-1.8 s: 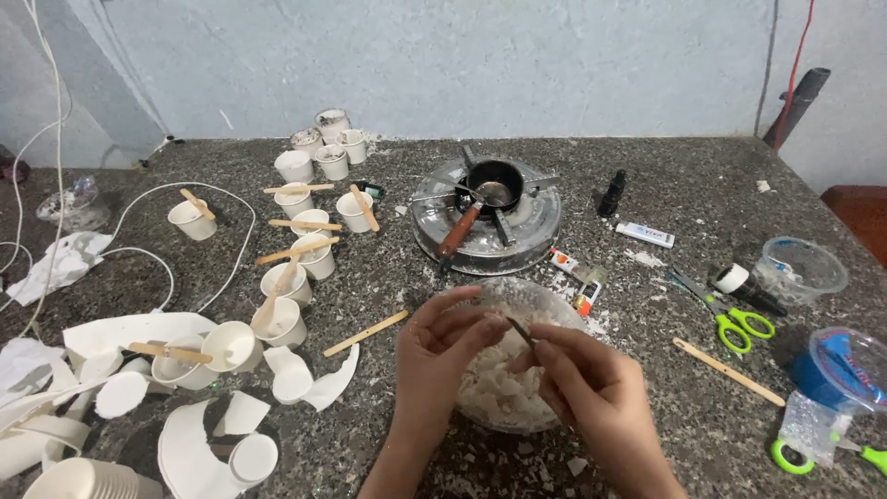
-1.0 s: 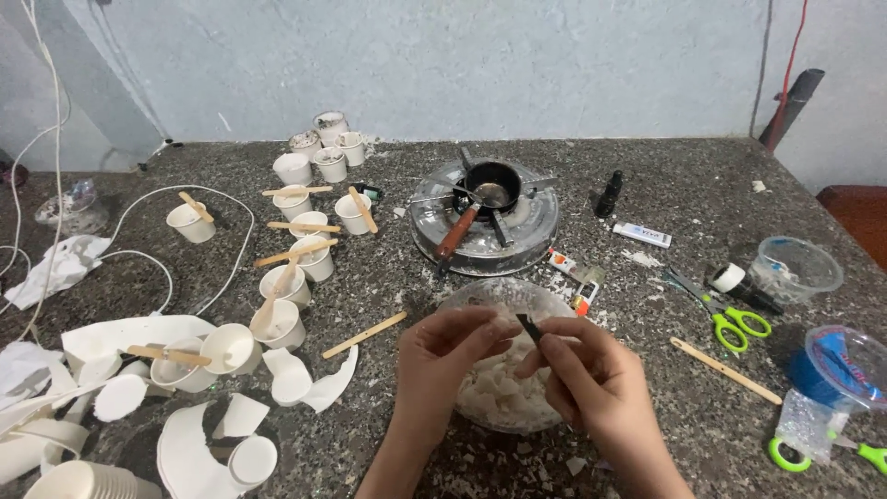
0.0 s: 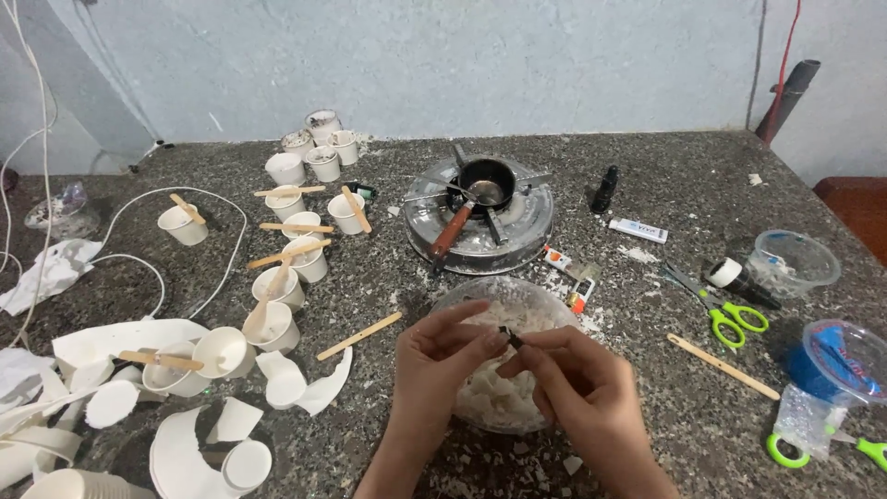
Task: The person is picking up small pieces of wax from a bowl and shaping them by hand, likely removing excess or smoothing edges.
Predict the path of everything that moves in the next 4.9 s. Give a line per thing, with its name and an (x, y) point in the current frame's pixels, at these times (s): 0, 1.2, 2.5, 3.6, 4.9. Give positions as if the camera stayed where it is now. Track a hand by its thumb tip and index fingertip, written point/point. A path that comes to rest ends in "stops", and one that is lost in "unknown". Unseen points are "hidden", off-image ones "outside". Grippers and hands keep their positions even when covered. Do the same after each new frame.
small dark craft knife: (520, 342) (526, 335) (518, 354) (586, 328) (598, 325)
left hand: (499, 338)/(492, 304) (499, 333)/(484, 292) (483, 328)/(487, 318) (532, 389)/(536, 353) (512, 367)/(528, 351)
right hand: (529, 351)/(516, 350) (539, 345)/(530, 342) (514, 365)/(510, 359) (568, 334)/(567, 317) (577, 330)/(579, 309)

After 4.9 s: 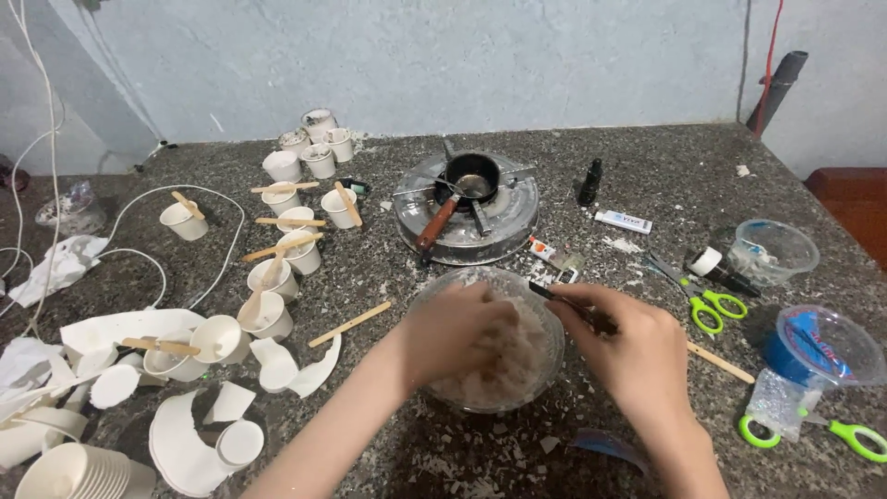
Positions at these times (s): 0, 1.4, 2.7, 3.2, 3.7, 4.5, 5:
left hand: (494, 349)/(510, 334) (513, 367)/(542, 327) (473, 399)/(480, 336) (484, 328)/(493, 324) (499, 319)/(512, 304) (479, 336)/(483, 335) (473, 367)/(474, 374)

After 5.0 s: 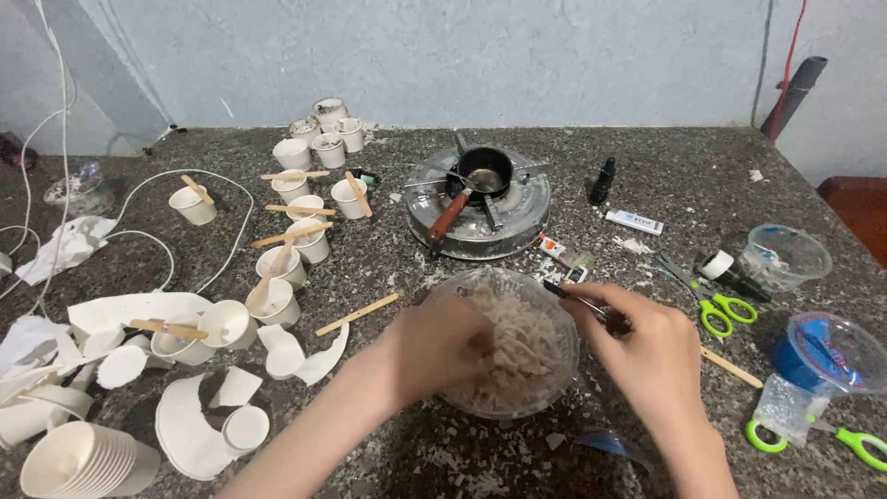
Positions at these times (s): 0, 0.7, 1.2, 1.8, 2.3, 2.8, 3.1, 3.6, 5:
small dark craft knife: (586, 304) (548, 305) (539, 317) (522, 329) (521, 328) (523, 329) (534, 319) (525, 329) (525, 326)
white wax chunk: hidden (480, 293) (495, 295) (476, 322) (476, 321) (473, 322) stops
left hand: (483, 360)/(483, 367) (504, 313)/(509, 287) (501, 306)/(506, 270) (499, 323)/(499, 296) (500, 323)/(498, 300) (500, 323)/(496, 296) (503, 327)/(499, 304) (500, 328)/(494, 304) (502, 330)/(501, 301)
right hand: (569, 305)/(566, 289) (552, 318)/(540, 300) (541, 325)/(531, 312) (519, 342)/(518, 329) (526, 340)/(518, 323) (527, 337)/(523, 324) (535, 329)/(531, 315) (528, 335)/(521, 328) (524, 332)/(520, 316)

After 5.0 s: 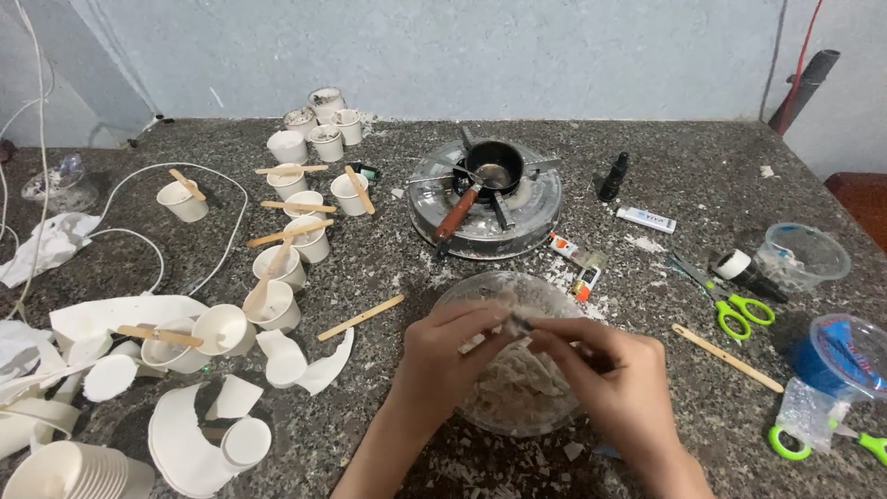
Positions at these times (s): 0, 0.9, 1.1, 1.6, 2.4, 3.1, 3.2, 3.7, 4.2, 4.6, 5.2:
right hand: (538, 340)/(532, 322) (534, 351)/(528, 338) (533, 350)/(524, 332) (535, 348)/(528, 334) (534, 351)/(526, 332) (532, 353)/(528, 338) (535, 351)/(528, 334) (535, 347)/(533, 328) (532, 353)/(528, 337) stops

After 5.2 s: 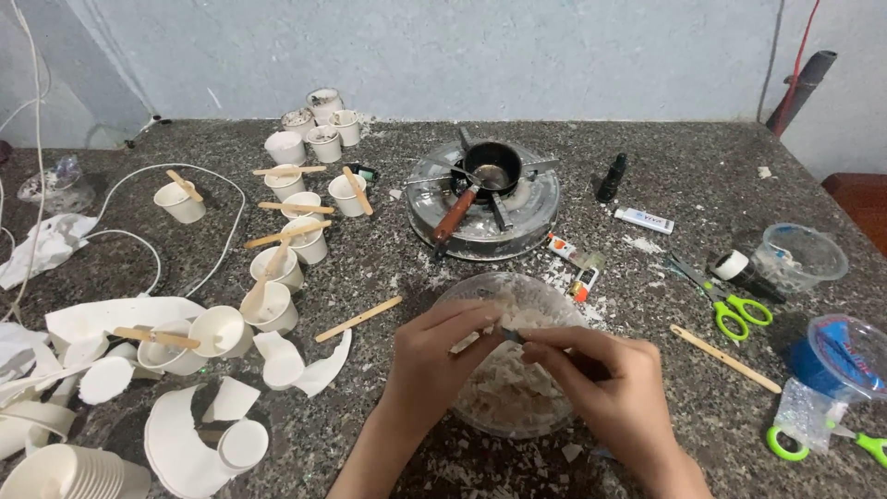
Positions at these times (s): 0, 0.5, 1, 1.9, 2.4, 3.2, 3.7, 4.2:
small dark craft knife: (528, 342) (546, 326) (526, 345) (530, 347) (544, 335) (531, 342) (536, 340) (526, 348)
left hand: (502, 335)/(502, 310) (516, 347)/(517, 326) (501, 332)/(500, 310) (498, 331)/(497, 308) (508, 339)/(505, 318) (503, 336)/(502, 315) (508, 340)/(505, 317) (499, 335)/(498, 313)
right hand: (534, 351)/(527, 338) (547, 337)/(543, 319) (529, 355)/(525, 338) (533, 359)/(528, 340) (542, 343)/(539, 324) (534, 352)/(528, 336) (536, 350)/(534, 334) (531, 356)/(525, 342)

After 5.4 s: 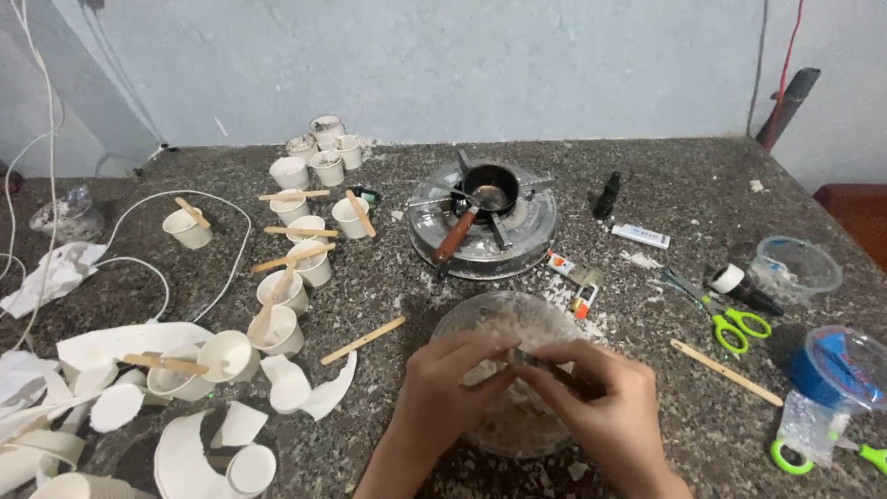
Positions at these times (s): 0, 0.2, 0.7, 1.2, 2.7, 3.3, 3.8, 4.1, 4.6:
small dark craft knife: (541, 365) (566, 365) (572, 361) (577, 357) (538, 351) (531, 364) (534, 362) (538, 352) (529, 364)
white wax chunk: (486, 369) (492, 364) (496, 370) (493, 370) (478, 346) stops
left hand: (518, 371)/(514, 340) (518, 367)/(516, 333) (522, 370)/(531, 339) (521, 370)/(526, 341) (498, 352)/(496, 340) (492, 348)/(493, 338) (491, 348)/(494, 337) (497, 353)/(498, 344) (491, 349)/(492, 341)
right hand: (523, 370)/(534, 366) (538, 363)/(544, 354) (535, 360)/(544, 351) (537, 360)/(540, 353) (549, 363)/(539, 353) (542, 375)/(527, 367) (545, 373)/(532, 366) (550, 364)/(539, 355) (539, 374)/(527, 369)

